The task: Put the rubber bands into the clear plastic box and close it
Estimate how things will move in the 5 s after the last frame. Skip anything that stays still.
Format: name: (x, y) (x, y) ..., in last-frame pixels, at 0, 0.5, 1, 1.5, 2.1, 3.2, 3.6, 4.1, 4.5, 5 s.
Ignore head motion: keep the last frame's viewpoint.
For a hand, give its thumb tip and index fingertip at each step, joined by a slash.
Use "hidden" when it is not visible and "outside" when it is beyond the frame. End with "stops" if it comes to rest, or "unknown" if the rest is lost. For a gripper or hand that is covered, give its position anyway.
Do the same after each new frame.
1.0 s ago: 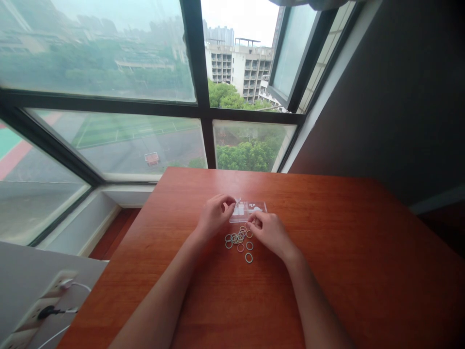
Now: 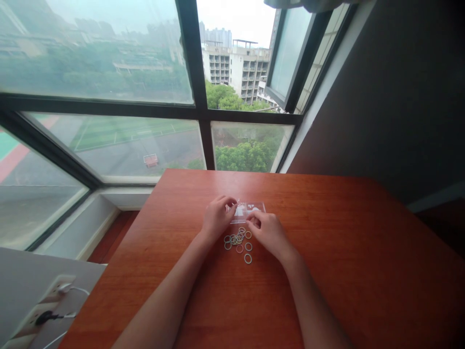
pink rubber band: (240, 248) (240, 248) (239, 250) (247, 214) (240, 209) hidden hidden hidden hidden hidden
left hand: (235, 206)/(236, 206) (233, 206)/(234, 206) (233, 207)/(235, 207) (237, 209)/(239, 210) (238, 212)/(240, 212) (245, 216)/(247, 218) (236, 207)/(237, 208) stops
right hand: (250, 222)/(247, 223) (247, 238)/(243, 240) (244, 248)/(243, 250) (251, 219)/(250, 220) (252, 227)/(250, 228) (250, 219)/(248, 219) (248, 232)/(244, 233) (248, 233)/(244, 234) (247, 236)/(242, 238) (250, 238)/(247, 241)

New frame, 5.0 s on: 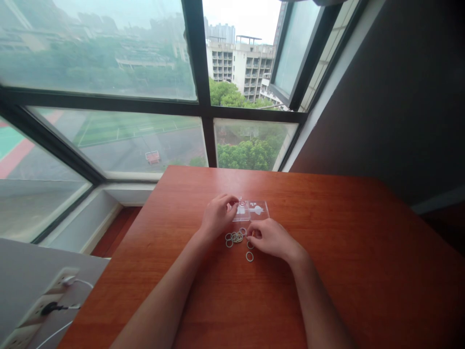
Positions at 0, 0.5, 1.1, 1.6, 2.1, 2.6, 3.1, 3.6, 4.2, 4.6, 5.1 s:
pink rubber band: (248, 238) (244, 230) (250, 211) (246, 209) hidden hidden hidden hidden hidden hidden hidden
pink rubber band: hidden hidden (245, 229) (245, 229) (245, 229) (245, 232) (250, 210) (246, 209) hidden hidden hidden
left hand: (236, 205)/(238, 205) (236, 205)/(238, 206) (243, 209)/(245, 209) (244, 210)/(244, 211) (240, 203)/(240, 204) (235, 203)/(238, 201) (246, 210)/(247, 212) (244, 210)/(244, 211) (236, 201)/(237, 201) (231, 201)/(233, 200) (231, 202)/(233, 202)
right hand: (252, 236)/(249, 238) (246, 229)/(246, 231) (253, 214)/(253, 216) (255, 213)/(254, 213) (250, 225)/(249, 225) (248, 229)/(250, 232) (253, 214)/(253, 215) (256, 212)/(255, 212) (257, 214)/(256, 214) (257, 215)/(256, 215) (255, 229)/(253, 229)

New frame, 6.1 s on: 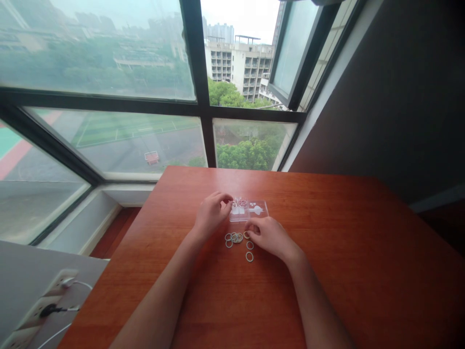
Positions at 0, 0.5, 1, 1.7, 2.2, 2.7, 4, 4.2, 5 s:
pale green rubber band: (239, 238) (240, 236) (243, 226) (242, 211) hidden hidden hidden hidden hidden
pale green rubber band: hidden hidden hidden (234, 235) (234, 235) (233, 237) (242, 212) (236, 210) hidden
left hand: (230, 203)/(232, 203) (230, 203)/(232, 203) (235, 207)/(237, 207) (236, 212)/(238, 214) (228, 206)/(231, 205) (228, 207)/(231, 206) (237, 212)/(239, 214) (232, 211)/(233, 212) (228, 207)/(231, 206)
right hand: (251, 233)/(246, 234) (245, 236)/(240, 238) (247, 225)/(246, 227) (250, 216)/(249, 216) (244, 224)/(242, 224) (237, 236)/(235, 235) (249, 215)/(249, 216) (249, 216)/(248, 216) (233, 242)/(230, 244)

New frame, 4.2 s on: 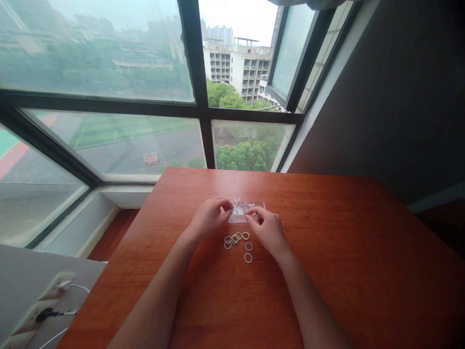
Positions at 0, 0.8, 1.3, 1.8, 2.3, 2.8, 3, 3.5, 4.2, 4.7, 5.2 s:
pale green rubber band: (227, 239) (227, 239) (229, 240) (242, 220) (244, 215) (234, 213) hidden hidden hidden hidden hidden
pale green rubber band: hidden hidden hidden (235, 239) (235, 239) (235, 239) (235, 239) (237, 236) (243, 215) (234, 214) hidden
left hand: (230, 212)/(232, 214) (227, 208)/(230, 208) (227, 209)/(230, 209) (235, 210)/(237, 210) (242, 215)/(242, 218) (229, 212)/(229, 214) (226, 209)/(229, 209) (227, 209)/(230, 209) (239, 215)/(239, 218) (230, 213)/(232, 216) (229, 210)/(231, 211)
right hand: (248, 217)/(247, 217) (232, 244)/(229, 246) (233, 242)/(231, 247) (244, 221)/(241, 222) (249, 215)/(247, 216) (239, 234)/(240, 235) (237, 237)/(239, 237) (240, 234)/(240, 235) (249, 216)/(249, 217) (254, 221)/(252, 223) (253, 243)/(251, 245)

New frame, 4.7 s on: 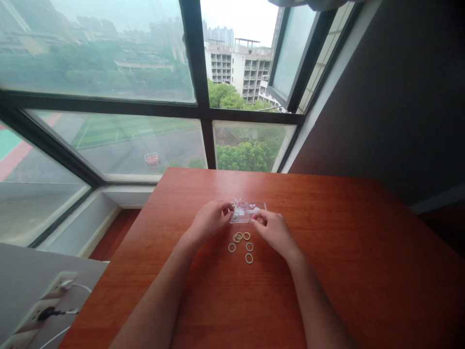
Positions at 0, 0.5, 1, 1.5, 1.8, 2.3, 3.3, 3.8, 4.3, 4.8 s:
pale green rubber band: (249, 246) (250, 246) (250, 225) (248, 220) (238, 214) hidden hidden hidden hidden hidden
pale green rubber band: (232, 247) (232, 247) (232, 247) (232, 247) (232, 247) (232, 247) (232, 247) (246, 222) (239, 214) hidden
left hand: (231, 213)/(233, 216) (230, 210)/(232, 211) (237, 213)/(238, 216) (245, 220)/(247, 223) (235, 214)/(236, 216) (229, 211)/(231, 212) (229, 210)/(231, 211) (239, 214)/(240, 217) (238, 215)/(239, 218) (231, 210)/(232, 212)
right hand: (255, 221)/(252, 223) (254, 244)/(252, 245) (253, 224)/(251, 224) (252, 220)/(251, 220) (253, 220)/(252, 221) (251, 222)/(250, 223) (236, 244)/(236, 246) (249, 221)/(247, 221) (252, 217)/(250, 218) (252, 228)/(249, 230)

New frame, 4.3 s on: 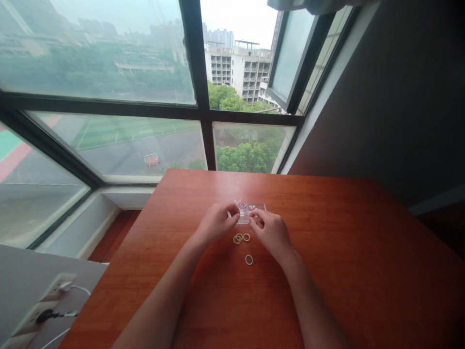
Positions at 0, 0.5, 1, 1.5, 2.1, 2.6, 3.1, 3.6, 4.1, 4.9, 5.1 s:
pale green rubber band: (248, 260) (248, 260) (250, 261) (249, 231) (246, 220) (235, 215) hidden hidden hidden hidden hidden
yellow rubber band: (246, 238) (246, 238) (246, 238) (246, 238) (246, 238) (246, 238) (246, 238) (247, 238) (251, 216) (243, 214) hidden
left hand: (237, 217)/(239, 219) (231, 212)/(232, 213) (231, 210)/(233, 211) (235, 212)/(237, 214) (243, 220)/(245, 222) (231, 214)/(232, 216) (230, 214)/(231, 215) (230, 212)/(232, 214) (234, 213)/(235, 215) (239, 215)/(242, 215) (235, 211)/(237, 212)
right hand: (252, 219)/(250, 219) (252, 230)/(249, 231) (254, 258)/(249, 260) (252, 231)/(249, 233) (251, 220)/(248, 220) (253, 221)/(251, 222) (253, 225)/(250, 225) (251, 236)/(248, 238) (253, 219)/(252, 220) (253, 220)/(251, 221) (251, 226)/(247, 227)

